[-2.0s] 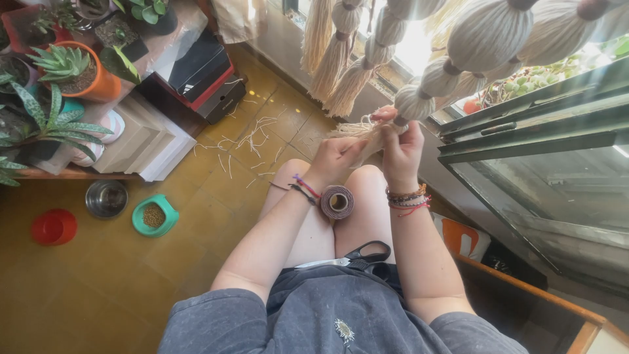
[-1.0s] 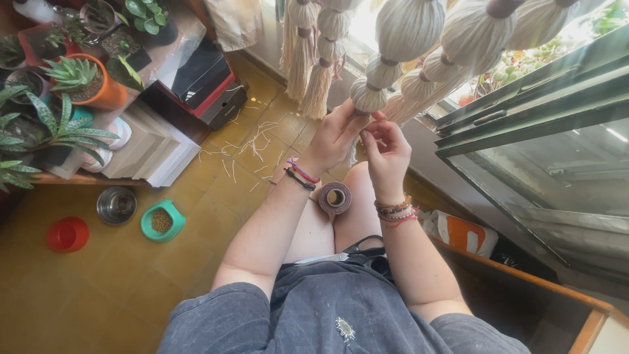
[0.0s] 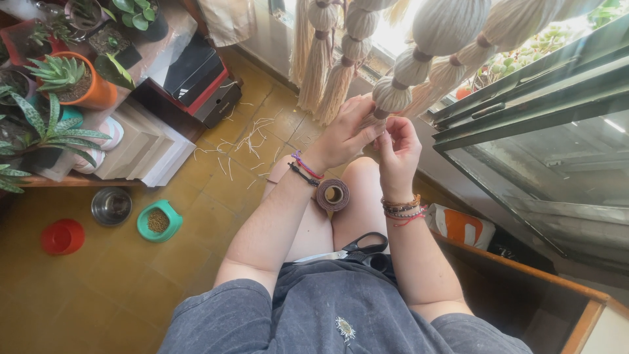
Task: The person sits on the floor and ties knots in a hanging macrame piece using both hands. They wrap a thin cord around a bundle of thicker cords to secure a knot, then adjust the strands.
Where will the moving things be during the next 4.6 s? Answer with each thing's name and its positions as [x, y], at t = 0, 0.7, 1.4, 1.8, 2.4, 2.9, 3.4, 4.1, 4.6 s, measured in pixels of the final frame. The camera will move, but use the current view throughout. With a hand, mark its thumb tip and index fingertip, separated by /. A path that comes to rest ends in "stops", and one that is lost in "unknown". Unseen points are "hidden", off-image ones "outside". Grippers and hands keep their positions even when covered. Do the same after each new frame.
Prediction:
cream macrame hanging with bound tassel: [411, 68] [399, 72] [417, 73] [407, 64] [388, 63] [383, 63] [388, 55] [395, 54] [396, 63]
left hand: [386, 128]/[384, 117] [381, 121]/[388, 117] [388, 121]/[384, 116] [359, 136]/[361, 134] [345, 121]/[345, 113] [335, 98]/[343, 114] [341, 108]/[343, 134] [336, 102]/[344, 118] [350, 109]/[344, 132]
right hand: [381, 127]/[380, 127] [380, 124]/[374, 132] [380, 123]/[376, 131] [373, 118]/[376, 97] [345, 112]/[335, 99] [338, 114]/[335, 101] [355, 111]/[349, 111] [348, 107]/[343, 100] [357, 108]/[354, 109]

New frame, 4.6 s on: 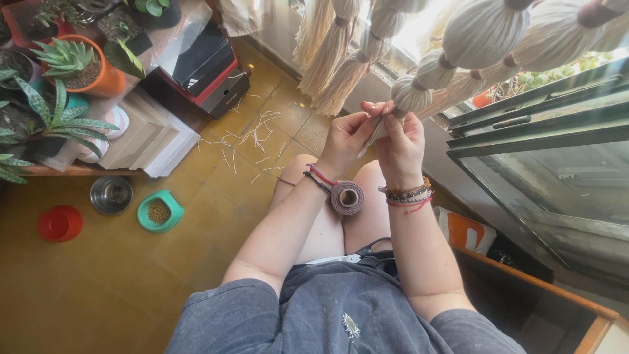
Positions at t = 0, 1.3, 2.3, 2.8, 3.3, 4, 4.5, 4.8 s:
cream macrame hanging with bound tassel: [433, 72] [425, 79] [435, 79] [430, 79] [428, 80] [427, 79] [430, 78] [421, 88]
left hand: [379, 116]/[370, 139] [385, 139]/[365, 142] [378, 138]/[374, 136] [376, 149]/[360, 146] [371, 147]/[361, 148] [376, 143]/[370, 134] stops
right hand: [388, 115]/[383, 116] [395, 122]/[379, 118] [391, 132]/[378, 123] [395, 128]/[382, 126] [392, 130]/[378, 127] [386, 133]/[373, 125] [390, 132]/[376, 125] [391, 130]/[380, 124]

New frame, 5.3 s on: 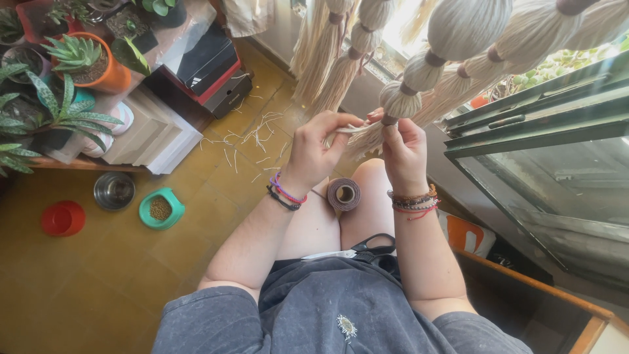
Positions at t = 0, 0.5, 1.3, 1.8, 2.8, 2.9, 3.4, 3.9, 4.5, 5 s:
cream macrame hanging with bound tassel: [422, 74] [427, 65] [420, 89] [447, 70] [415, 91] [423, 85] [451, 74] [436, 71] [431, 73] [445, 70]
left hand: [349, 131]/[362, 126] [367, 138]/[359, 141] [374, 148]/[370, 147] [362, 125]/[374, 118] [373, 141]/[370, 137] [372, 139]/[370, 140] [389, 140]/[383, 130] [387, 141]/[374, 140] [352, 128]/[361, 121] [376, 134]/[371, 136]
right hand: [388, 127]/[376, 121] [374, 132]/[374, 124] [385, 129]/[373, 129] [414, 125]/[390, 123] [394, 125]/[382, 113] [401, 124]/[386, 115] [407, 127]/[393, 115] [384, 128]/[383, 118] [393, 123]/[383, 119] [398, 127]/[385, 120]

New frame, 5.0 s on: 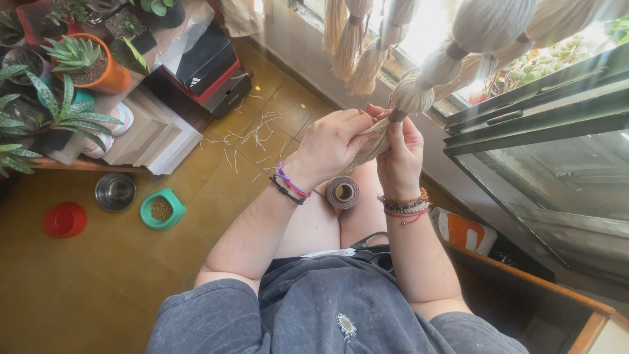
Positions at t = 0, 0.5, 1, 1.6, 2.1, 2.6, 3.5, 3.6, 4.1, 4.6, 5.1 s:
cream macrame hanging with bound tassel: [441, 66] [432, 67] [415, 72] [430, 70] [425, 68] [428, 70] [428, 69] [430, 73] [438, 86] [428, 81] [434, 69]
left hand: [373, 130]/[369, 133] [378, 139]/[375, 146] [365, 145]/[351, 159] [360, 155]/[345, 167] [370, 139]/[373, 127] [364, 145]/[368, 138] [322, 118]/[328, 108] [299, 103]/[303, 92] [393, 177]/[375, 154] [417, 132]/[402, 125] [414, 128]/[392, 121]
right hand: [396, 123]/[383, 117] [393, 124]/[380, 118] [387, 124]/[373, 120] [393, 122]/[379, 121] [389, 124]/[377, 119] [391, 125]/[376, 121] [365, 131]/[367, 140] [367, 136]/[369, 144] [374, 158]/[382, 152] [354, 149]/[359, 141] [425, 137]/[428, 125]

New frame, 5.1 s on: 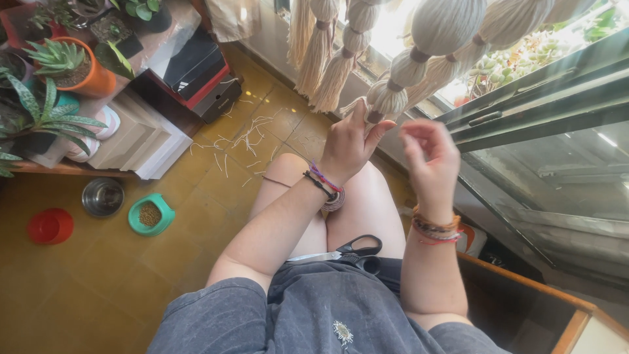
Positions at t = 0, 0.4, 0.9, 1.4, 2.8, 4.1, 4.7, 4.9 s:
cream macrame hanging with bound tassel: [408, 69] [421, 72] [406, 75] [412, 81] [417, 71] [414, 77] [416, 77] [411, 72]
left hand: [391, 126]/[370, 120] [400, 131]/[374, 119] [383, 126]/[367, 115] [379, 138]/[378, 134] [388, 122]/[404, 129] [388, 128]/[385, 134] [382, 130]/[378, 130] [382, 135]/[371, 137]
right hand: [403, 136]/[405, 124] [443, 84]/[403, 81] [431, 83]/[399, 58] [393, 148]/[396, 142] [459, 101]/[442, 81] [375, 139]/[378, 143] [393, 137]/[390, 142] [391, 136]/[391, 134]

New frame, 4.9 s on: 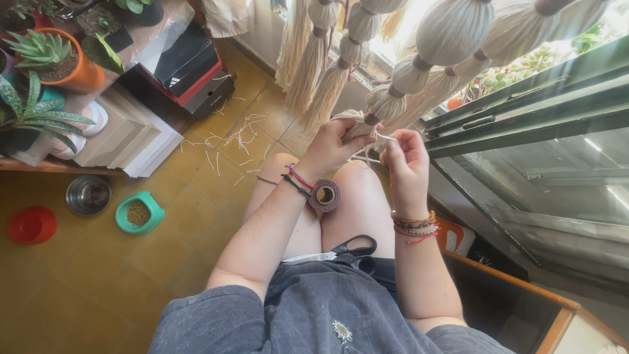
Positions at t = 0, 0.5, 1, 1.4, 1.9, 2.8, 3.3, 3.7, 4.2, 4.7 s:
cream macrame hanging with bound tassel: [410, 77] [401, 74] [414, 85] [410, 81] [413, 77] [402, 76] [411, 83] [413, 78] [398, 79] [421, 71]
left hand: [381, 139]/[370, 140] [360, 134]/[353, 128] [364, 134]/[358, 127] [364, 145]/[368, 122] [376, 128]/[378, 126] [361, 139]/[354, 132] [366, 127]/[364, 124] [364, 136]/[355, 136] [354, 136]/[348, 125] [359, 136]/[355, 120]
right hand: [389, 140]/[388, 137] [360, 136]/[365, 141] [378, 137]/[378, 140] [365, 138]/[370, 142] [359, 144]/[366, 148] [358, 145]/[362, 149] [358, 138]/[365, 141] [367, 143]/[371, 140] [350, 139]/[359, 143] [370, 142]/[370, 139]

